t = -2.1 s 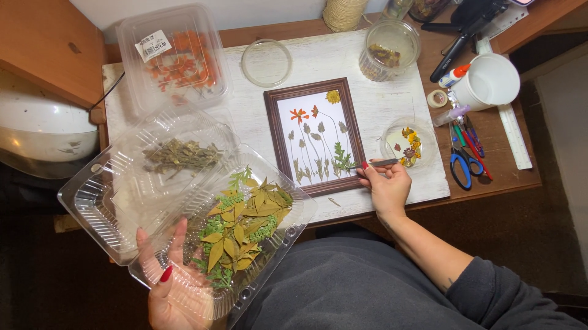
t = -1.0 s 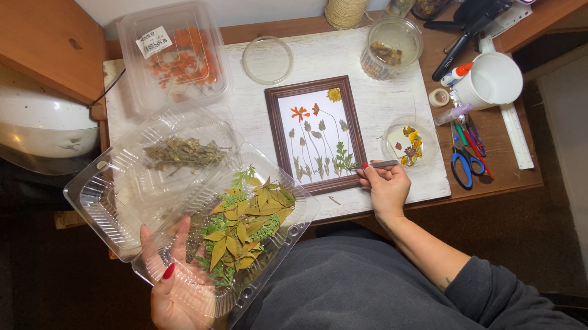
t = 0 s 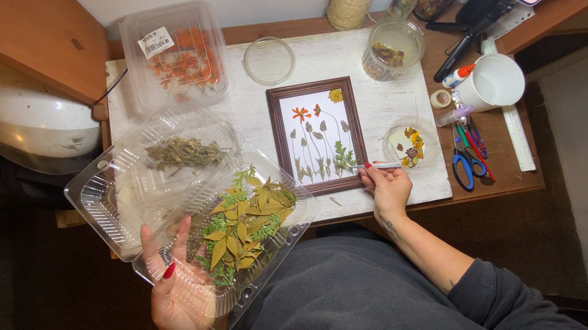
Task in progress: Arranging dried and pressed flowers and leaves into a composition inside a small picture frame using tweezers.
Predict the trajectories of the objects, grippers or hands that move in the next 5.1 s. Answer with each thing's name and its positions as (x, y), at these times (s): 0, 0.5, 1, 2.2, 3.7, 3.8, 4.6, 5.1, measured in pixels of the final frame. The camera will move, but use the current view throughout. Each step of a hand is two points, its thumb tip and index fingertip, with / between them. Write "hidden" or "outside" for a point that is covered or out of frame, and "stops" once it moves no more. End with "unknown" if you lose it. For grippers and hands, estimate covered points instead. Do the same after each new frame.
clear clamshell container of pressed leaves: (196, 213) (196, 213) (197, 213) (196, 213) (232, 209) (232, 210) (234, 212) (232, 215)
metal tweezers: (377, 166) (370, 162) (371, 162) (368, 157) (317, 194) (307, 203) (303, 211) (298, 208)
green lobed leaf sprig: (343, 158) (338, 151) (339, 150) (336, 145) stops
left hand: (171, 271)/(144, 226) (169, 275)/(144, 228) (169, 277)/(143, 228) (171, 269)/(143, 227) (201, 266)/(174, 211) (202, 268)/(174, 211) (202, 272)/(178, 210) (199, 276)/(180, 212)
right hand: (370, 166)/(373, 167) (362, 161)/(365, 161) (363, 161)/(366, 162) (363, 156)/(369, 159) (314, 200)/(312, 188) (304, 208)/(300, 198) (306, 215)/(304, 208) (309, 207)/(300, 204)

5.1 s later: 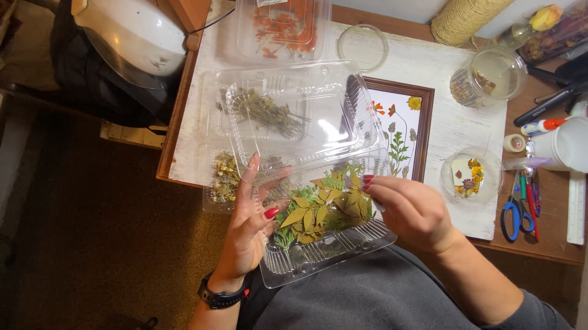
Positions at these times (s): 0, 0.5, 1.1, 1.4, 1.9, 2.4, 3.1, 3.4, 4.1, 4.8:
clear clamshell container of pressed leaves: (308, 171) (306, 174) (302, 176) (263, 177) (263, 170) (264, 170) (265, 171) stops
metal tweezers: (367, 189) (357, 202) (393, 179) (451, 145) (393, 160) (386, 155) (384, 154) (398, 154) (397, 154) (393, 148)
bushy green leaf sprig: hidden (353, 173) (359, 171) (406, 143) (360, 167) (358, 167) (357, 168) (367, 169) stops
left hand: (268, 213)/(256, 153) (268, 215)/(255, 154) (264, 213)/(251, 157) (229, 208)/(211, 158) (231, 203)/(211, 156) (233, 203)/(215, 156) (235, 204)/(218, 157) (236, 204)/(218, 158) (240, 204)/(222, 157) (236, 207)/(220, 158)
right hand: (377, 191)/(372, 185) (363, 196)/(355, 190) (401, 185)/(415, 177) (442, 147)/(448, 143) (389, 162)/(390, 159) (380, 159)/(382, 157) (378, 159)/(381, 157) (393, 158)/(395, 155) (391, 158)/(393, 156) (388, 154)/(391, 154)

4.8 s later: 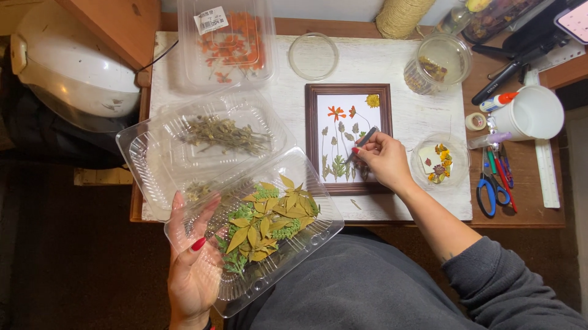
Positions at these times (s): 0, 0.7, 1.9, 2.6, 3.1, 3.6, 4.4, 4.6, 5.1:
clear clamshell container of pressed leaves: (231, 199) (232, 198) (235, 192) (259, 192) (264, 189) (267, 189) (286, 196) (276, 192) (208, 177)
metal tweezers: (361, 144) (368, 147) (358, 153) (315, 193) (297, 182) (307, 182) (252, 210) (258, 200) (310, 172)
bushy green leaf sprig: (338, 166) (339, 166) (319, 175) (292, 223) hidden hidden hidden hidden hidden
left hand: (200, 241)/(181, 191) (200, 243)/(182, 191) (214, 238)/(183, 189) (226, 245)/(201, 184) (223, 247)/(211, 183) (227, 247)/(213, 181) (228, 228)/(224, 183) (215, 232)/(210, 185) (224, 245)/(170, 208)
right hand: (358, 151)/(361, 150) (365, 152)/(365, 150) (351, 164)/(354, 153) (313, 203)/(312, 194) (301, 193)/(299, 186) (310, 197)/(302, 186) (261, 220)/(252, 210) (268, 218)/(258, 206) (305, 184)/(308, 163)

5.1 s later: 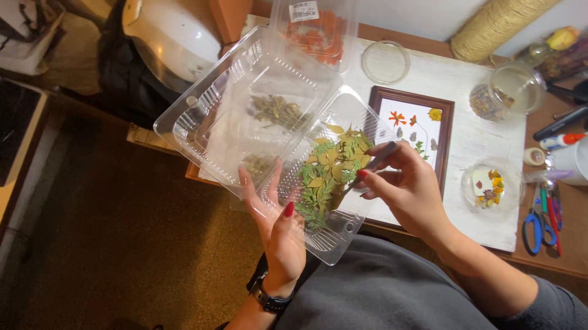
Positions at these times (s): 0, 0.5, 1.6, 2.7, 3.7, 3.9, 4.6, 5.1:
clear clamshell container of pressed leaves: (285, 147) (289, 145) (289, 155) (236, 157) (242, 157) (242, 158) (235, 161) (237, 163)
metal tweezers: (372, 164) (367, 165) (363, 162) (404, 146) (394, 124) (394, 123) (400, 94) (396, 102)
small green leaf sprig: hidden hidden (336, 193) (376, 172) (373, 153) (372, 153) (380, 124) (376, 131)
left hand: (290, 208)/(241, 168) (295, 209)/(248, 166) (293, 206)/(251, 164) (234, 210)/(196, 180) (238, 213)/(199, 177) (240, 210)/(199, 177) (232, 214)/(191, 184) (232, 217)/(193, 184)
right hand: (366, 173)/(371, 155) (361, 174)/(364, 158) (358, 171)/(359, 161) (400, 151)/(403, 147) (389, 131)/(391, 127) (390, 130)/(391, 125) (397, 97)/(400, 92) (394, 107)/(396, 103)

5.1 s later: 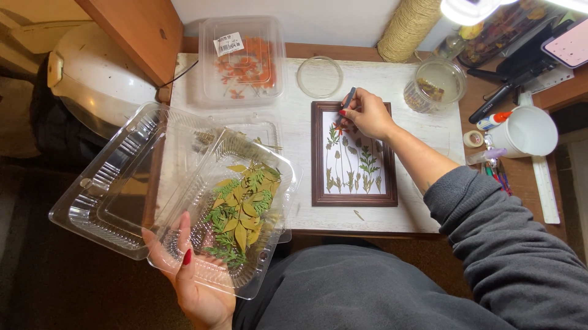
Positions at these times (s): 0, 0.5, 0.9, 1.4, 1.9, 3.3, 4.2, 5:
clear clamshell container of pressed leaves: (187, 198) (191, 196) (192, 194) (195, 192) (199, 191) (208, 191) stops
metal tweezers: (345, 105) (348, 114) (346, 119) (351, 123) (356, 139) (348, 157) (356, 146) (354, 152)
small green leaf sprig: (333, 136) (333, 144) (333, 148) (333, 149) (333, 149) stops
left hand: (186, 256)/(144, 228) (191, 251)/(147, 224) (194, 249)/(149, 222) (197, 244)/(153, 219) (200, 243)/(158, 217) (205, 246)/(165, 214) stops
right hand: (344, 111)/(346, 106) (346, 120)/(349, 117) (347, 125)/(348, 121) (348, 127)/(351, 124) (353, 144)/(357, 139) (345, 160)/(347, 155) (354, 148)/(359, 145) (351, 154)/(354, 151)

